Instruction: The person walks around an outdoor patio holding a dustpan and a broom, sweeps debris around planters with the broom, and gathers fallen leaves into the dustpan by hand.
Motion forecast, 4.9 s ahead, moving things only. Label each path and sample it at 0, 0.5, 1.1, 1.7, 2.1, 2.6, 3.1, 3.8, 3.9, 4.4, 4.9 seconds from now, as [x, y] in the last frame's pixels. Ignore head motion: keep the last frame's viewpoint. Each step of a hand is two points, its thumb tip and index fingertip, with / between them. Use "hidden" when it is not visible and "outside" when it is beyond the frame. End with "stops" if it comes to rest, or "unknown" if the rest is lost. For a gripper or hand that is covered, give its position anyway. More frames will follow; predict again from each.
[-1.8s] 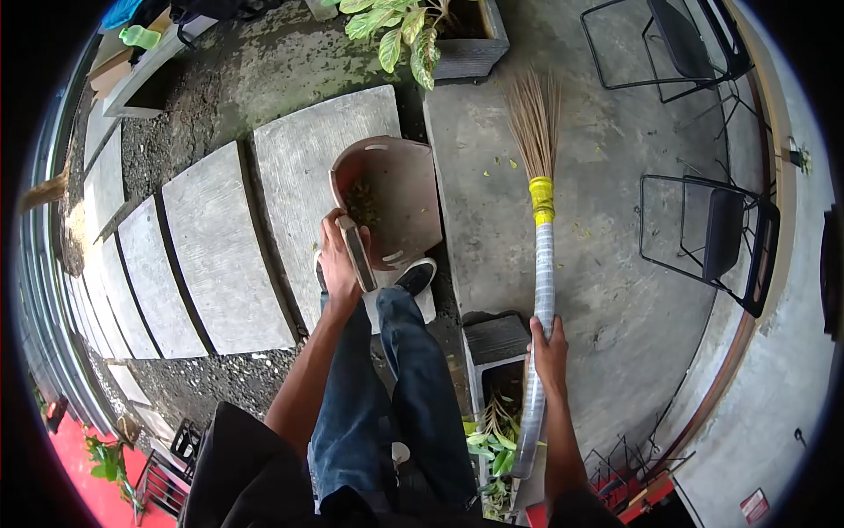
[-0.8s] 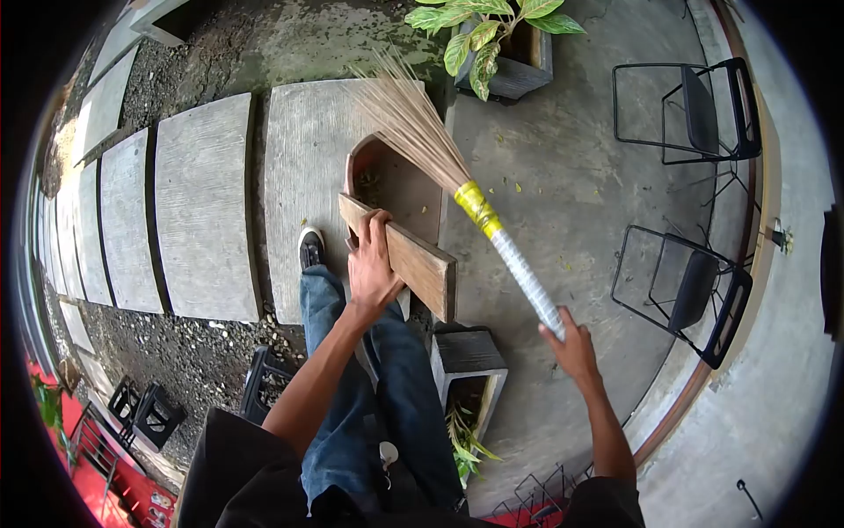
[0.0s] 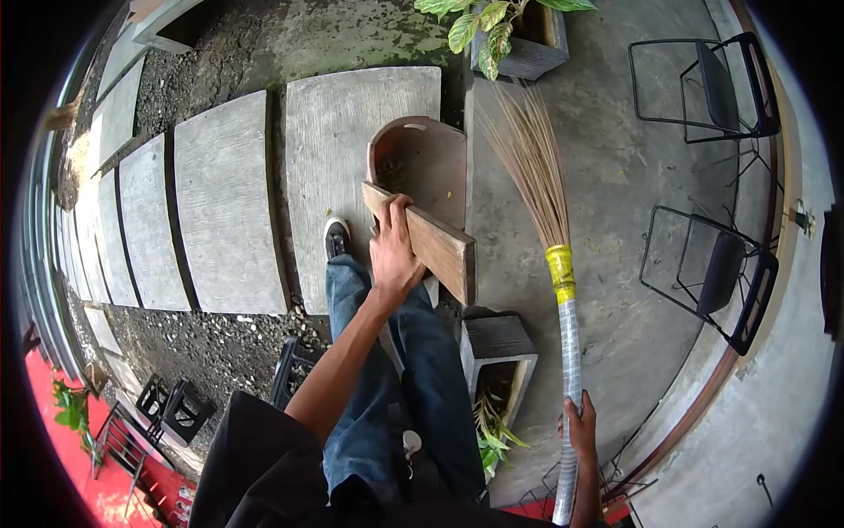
stick broom with yellow band and white handle: [563, 284] [566, 233] [547, 233] [535, 247] [529, 291] [551, 220] [578, 253] [552, 264] [550, 248] [611, 220] [608, 264]
pinkish dustpan with wooden handle: [411, 178] [424, 194] [403, 197] [403, 199] [409, 192] [434, 196] [464, 190] [480, 195] [477, 199] [489, 189] [489, 182]
left hand: [424, 240]/[407, 200] [412, 219]/[396, 203] [397, 231]/[378, 211] [395, 234]/[373, 211] [383, 222]/[367, 206] [380, 215]/[374, 204] [419, 208]/[408, 194] [434, 210]/[420, 195] [426, 210]/[413, 194] [436, 208]/[424, 191] [434, 200]/[422, 182]
right hand: [568, 398]/[570, 399] [564, 339]/[566, 345] [535, 347]/[539, 354] [517, 356]/[519, 362] [514, 406]/[518, 407] [611, 315]/[616, 310] [612, 340]/[611, 342] [597, 362]/[590, 362] [605, 342]/[597, 341] [659, 303]/[646, 317] [632, 353]/[613, 362]

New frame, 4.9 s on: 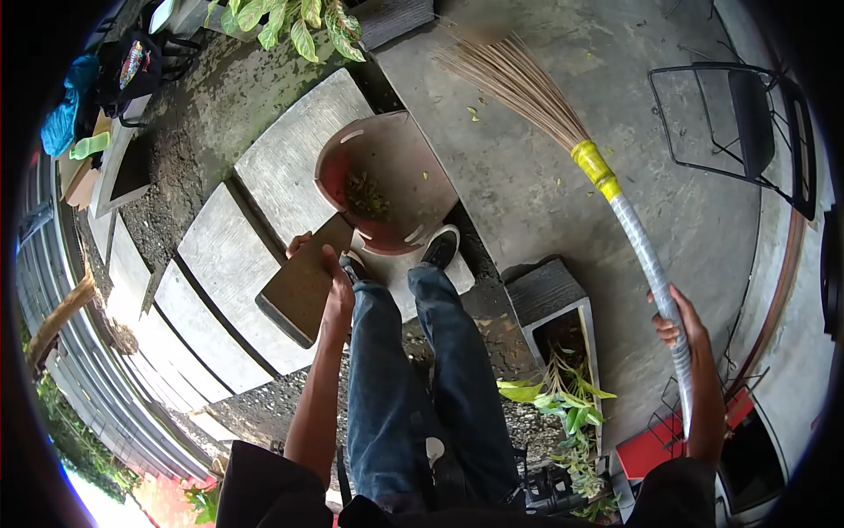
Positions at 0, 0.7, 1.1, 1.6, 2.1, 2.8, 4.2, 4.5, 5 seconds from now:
stick broom with yellow band and white handle: [603, 181] [590, 101] [601, 212] [553, 280] [683, 154] [504, 342] [632, 269] [610, 269] [425, 401]
pinkish dustpan with wooden handle: [380, 187] [389, 206] [361, 214] [355, 220] [365, 226] [362, 229] [341, 282] [365, 303] [381, 307]
left hand: [328, 247]/[310, 237] [344, 250]/[325, 242] [343, 246]/[320, 240] [349, 254]/[320, 245] [349, 258]/[327, 249] [344, 254]/[327, 247] [316, 363]/[289, 346] [333, 386]/[309, 374] [376, 397]/[353, 384]
right hand: [673, 284]/[652, 303] [645, 225]/[651, 229] [655, 367]/[671, 350] [611, 424]/[630, 404] [684, 249]/[689, 253] [528, 480]/[536, 471] [598, 343]/[599, 347] [582, 323]/[581, 332] [404, 500]/[409, 497]

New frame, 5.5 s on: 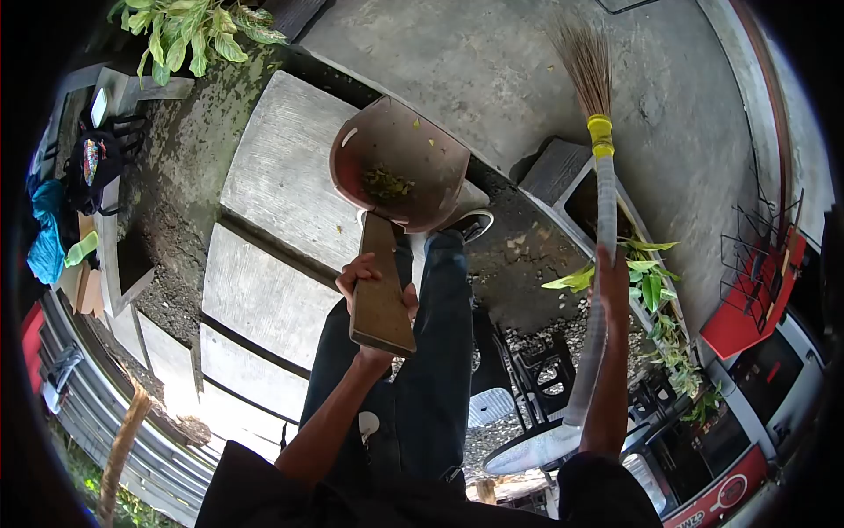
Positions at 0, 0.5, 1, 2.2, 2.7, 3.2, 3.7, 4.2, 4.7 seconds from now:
stick broom with yellow band and white handle: [603, 147] [486, 315] [462, 323] [447, 453] [437, 449] [428, 429] [423, 423] [410, 425] [393, 427]
pinkish dustpan with wooden handle: [396, 173] [394, 175] [383, 183] [367, 335] [342, 292] [357, 309] [350, 281] [276, 305] [213, 276]
left hand: [413, 285]/[377, 272] [411, 283]/[373, 269] [394, 342]/[346, 307] [286, 426]/[278, 412] [330, 391]/[314, 380] [327, 401]/[308, 390] [292, 400]/[275, 393] [272, 423]/[256, 419] [243, 385]/[231, 378]
right hand: [599, 250]/[600, 256] [508, 445]/[512, 442] [476, 447]/[487, 442] [406, 499]/[410, 493] [400, 488]/[400, 486] [398, 477]/[399, 476] [394, 472]/[393, 468] [374, 481]/[377, 476] [372, 477]/[381, 476]

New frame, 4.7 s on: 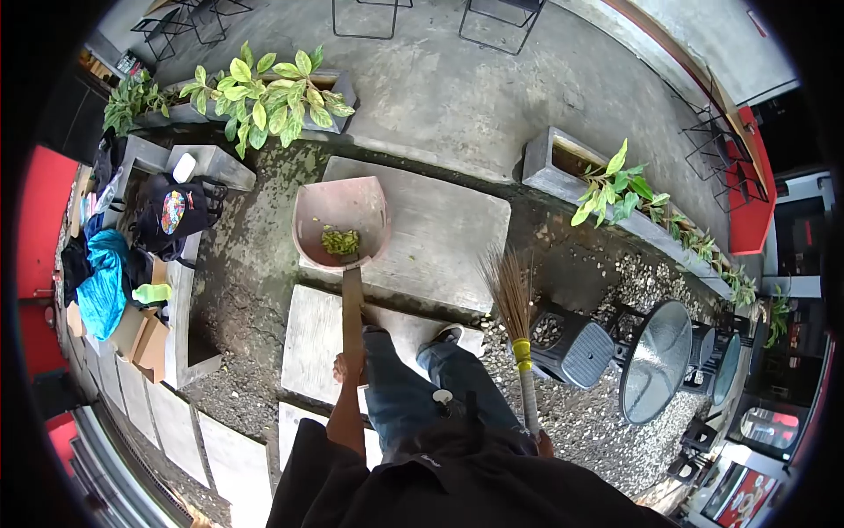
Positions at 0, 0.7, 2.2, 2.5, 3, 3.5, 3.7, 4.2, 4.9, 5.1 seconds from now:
stick broom with yellow band and white handle: [524, 358] [401, 264] [234, 88] [172, 77] [131, 92] [128, 115] [124, 123] [127, 133] [122, 120] [127, 131]
pinkish dustpan with wooden handle: [343, 232] [275, 230] [204, 213] [184, 200] [193, 199] [201, 202] [209, 209] [188, 223] stops
left hand: [365, 353]/[347, 361] [302, 343]/[293, 359] [180, 284]/[179, 289] [161, 259]/[161, 272] [172, 252]/[170, 270] [172, 235]/[169, 257] [175, 232]/[174, 255] [174, 219]/[172, 240] [165, 222]/[159, 242] [171, 220]/[162, 239]
right hand: [525, 432]/[532, 434] [427, 354]/[445, 353] [275, 81]/[278, 75] [205, 69]/[210, 64] [154, 79]/[156, 76] [142, 105]/[145, 103] [136, 117]/[138, 115] [135, 123]/[135, 123] [127, 98]/[123, 103] [130, 115]/[129, 118]

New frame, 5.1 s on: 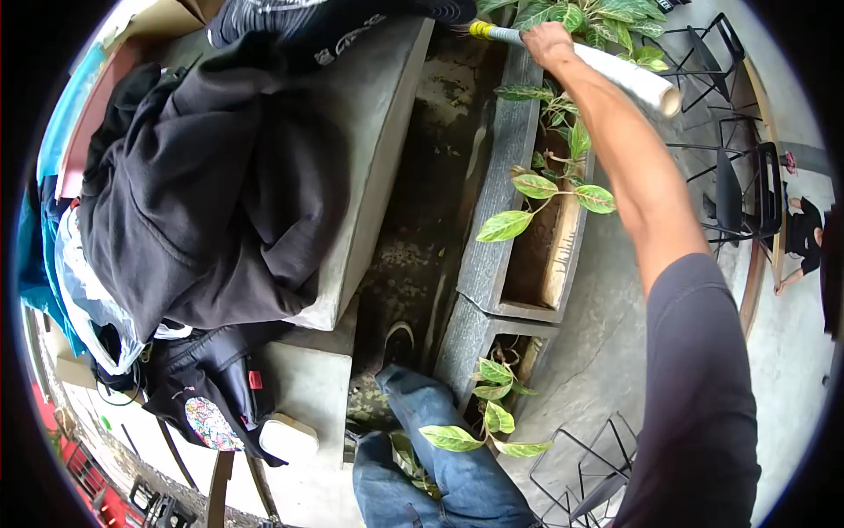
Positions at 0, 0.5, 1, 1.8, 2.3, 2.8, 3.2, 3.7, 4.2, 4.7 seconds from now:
stick broom with yellow band and white handle: [489, 32] [559, 10] [531, 37] [585, 45] [534, 209] [548, 128] [474, 406] [408, 388] outside [408, 499]
pinkish dustpan with wooden handle: [222, 480] [220, 485] [216, 483] [247, 458] [248, 459] [251, 459] [248, 478] [234, 505] outside [249, 510]
left hand: [213, 517]/outside outside [203, 523]/outside [194, 518]/[191, 526] [208, 522]/[189, 527] [190, 513]/[171, 517] [187, 515]/[168, 512] outside/[172, 525] outside outside
right hand: [546, 45]/[538, 38] [661, 31]/[628, 4] [660, 35]/[630, 15] [740, 75]/[685, 26] [683, 208]/[636, 184] [699, 155]/[653, 121] [662, 460]/[620, 424] [493, 435]/[489, 417] outside [475, 525]/[463, 507]

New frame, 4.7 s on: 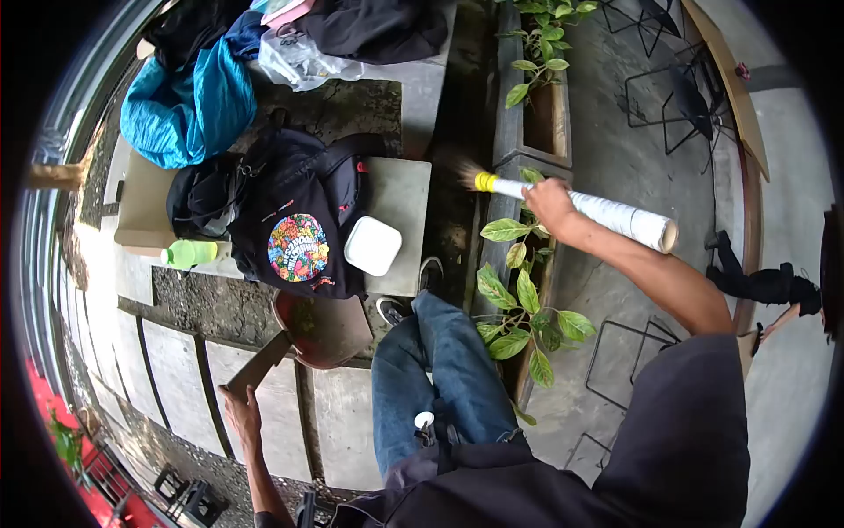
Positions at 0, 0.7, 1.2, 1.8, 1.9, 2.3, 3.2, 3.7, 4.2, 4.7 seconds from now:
stick broom with yellow band and white handle: [492, 183] [571, 160] [554, 224] [477, 271] [465, 307] [504, 350] [471, 433] [442, 426] [398, 432] [388, 466]
pinkish dustpan with wooden handle: [315, 330] [334, 325] [331, 321] [302, 338] [299, 341] [304, 355] [319, 399] [306, 412] [277, 422] [264, 422]
left hand: [247, 388]/[217, 384] [251, 376]/[220, 375] [252, 372]/[222, 371] [221, 370]/[196, 365] [219, 375]/[194, 368] [220, 387]/[194, 380] [250, 421]/[231, 410] [256, 428]/[237, 415] [265, 430]/[254, 419] [258, 424]/[248, 414]
right hand: [549, 203]/[533, 187] [633, 218]/[617, 190] [622, 274]/[607, 248] [547, 326]/[532, 300] [534, 358]/[519, 334] [563, 428]/[559, 397] [488, 497]/[502, 477] [455, 472]/[468, 452] [410, 487]/[425, 468] [401, 523]/[415, 509]

